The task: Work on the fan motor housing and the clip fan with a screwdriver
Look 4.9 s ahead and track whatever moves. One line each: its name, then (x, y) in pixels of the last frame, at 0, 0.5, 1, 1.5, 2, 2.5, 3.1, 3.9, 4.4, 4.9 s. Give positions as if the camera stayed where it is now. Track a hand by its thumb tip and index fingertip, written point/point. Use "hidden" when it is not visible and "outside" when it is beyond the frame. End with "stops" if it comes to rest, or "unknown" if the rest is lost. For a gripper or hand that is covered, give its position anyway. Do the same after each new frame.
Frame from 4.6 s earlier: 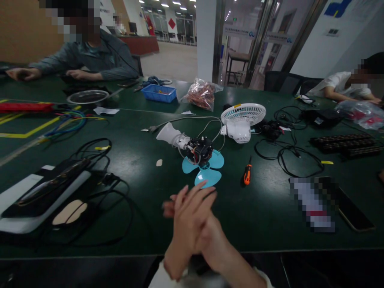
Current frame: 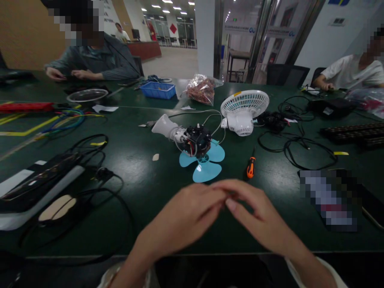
clip fan with exposed black motor and blue blades: (197, 141) (198, 140) (196, 143) (198, 145) (195, 146) (193, 143) (190, 141) (191, 141) (191, 141) (202, 147)
small teal plastic knob: hidden (213, 141) (214, 141) (228, 154) (235, 154) (237, 157) (235, 162) stops
right hand: (225, 203)/(211, 189) (215, 146)/(216, 135) (215, 148)/(218, 145) (229, 160)/(227, 156) (235, 159)/(232, 157) (237, 162)/(234, 158) (237, 157)/(235, 155) (240, 157)/(237, 158) (239, 159)/(237, 159) (240, 160)/(239, 161)

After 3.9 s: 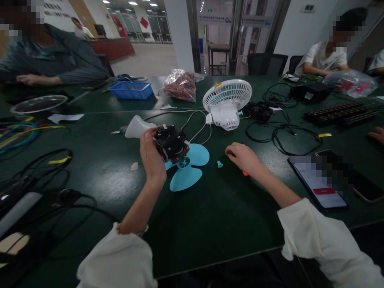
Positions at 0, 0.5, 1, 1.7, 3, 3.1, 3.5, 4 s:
clip fan with exposed black motor and blue blades: (173, 144) (174, 144) (186, 150) stops
small teal plastic knob: (220, 164) (220, 164) (220, 164) hidden (211, 160) (211, 158) (211, 155) (211, 154)
right hand: (229, 154)/(226, 155) (229, 156)/(227, 157) (229, 158)/(229, 159) (226, 163)/(224, 165) (219, 157)/(219, 155) stops

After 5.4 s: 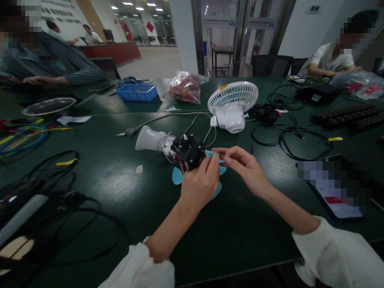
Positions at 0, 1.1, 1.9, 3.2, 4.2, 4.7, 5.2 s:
clip fan with exposed black motor and blue blades: (188, 153) (187, 152) (180, 154) (180, 157) (183, 155) stops
small teal plastic knob: (220, 161) (220, 157) (214, 157) (217, 161) (219, 162) (218, 160) (213, 156)
left hand: (216, 165)/(217, 155) (215, 163)/(216, 155) (212, 163)/(213, 154) (212, 163)/(211, 154) (213, 163)/(213, 153) (216, 160)/(211, 164) (214, 160)/(215, 169)

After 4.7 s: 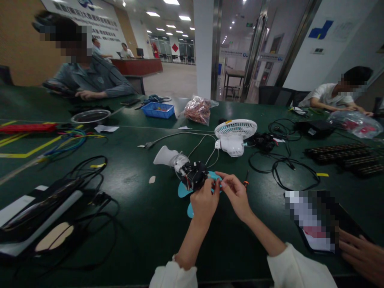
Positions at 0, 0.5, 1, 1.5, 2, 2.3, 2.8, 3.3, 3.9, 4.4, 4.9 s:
small teal plastic knob: (220, 183) (216, 179) (214, 179) (214, 179) (218, 181) (219, 183) (220, 184) (218, 183) (219, 181) (216, 177) (211, 178)
left hand: (217, 183)/(214, 185) (216, 183)/(216, 189) (216, 184)/(215, 189) (215, 184)/(213, 187) (216, 183)/(214, 187) (215, 182)/(213, 188) (218, 186)/(217, 192) (219, 187)/(217, 194) (220, 190)/(219, 193) (186, 146)/(193, 141) (185, 163)/(201, 165)
right hand: (223, 185)/(223, 185) (222, 185)/(222, 186) (221, 186)/(221, 186) (220, 186)/(220, 187) (222, 185)/(221, 185) (224, 181)/(224, 181) (223, 180)/(221, 175) (221, 185)/(220, 182) (221, 181)/(218, 182) (216, 183)/(215, 180) (215, 184)/(212, 180)

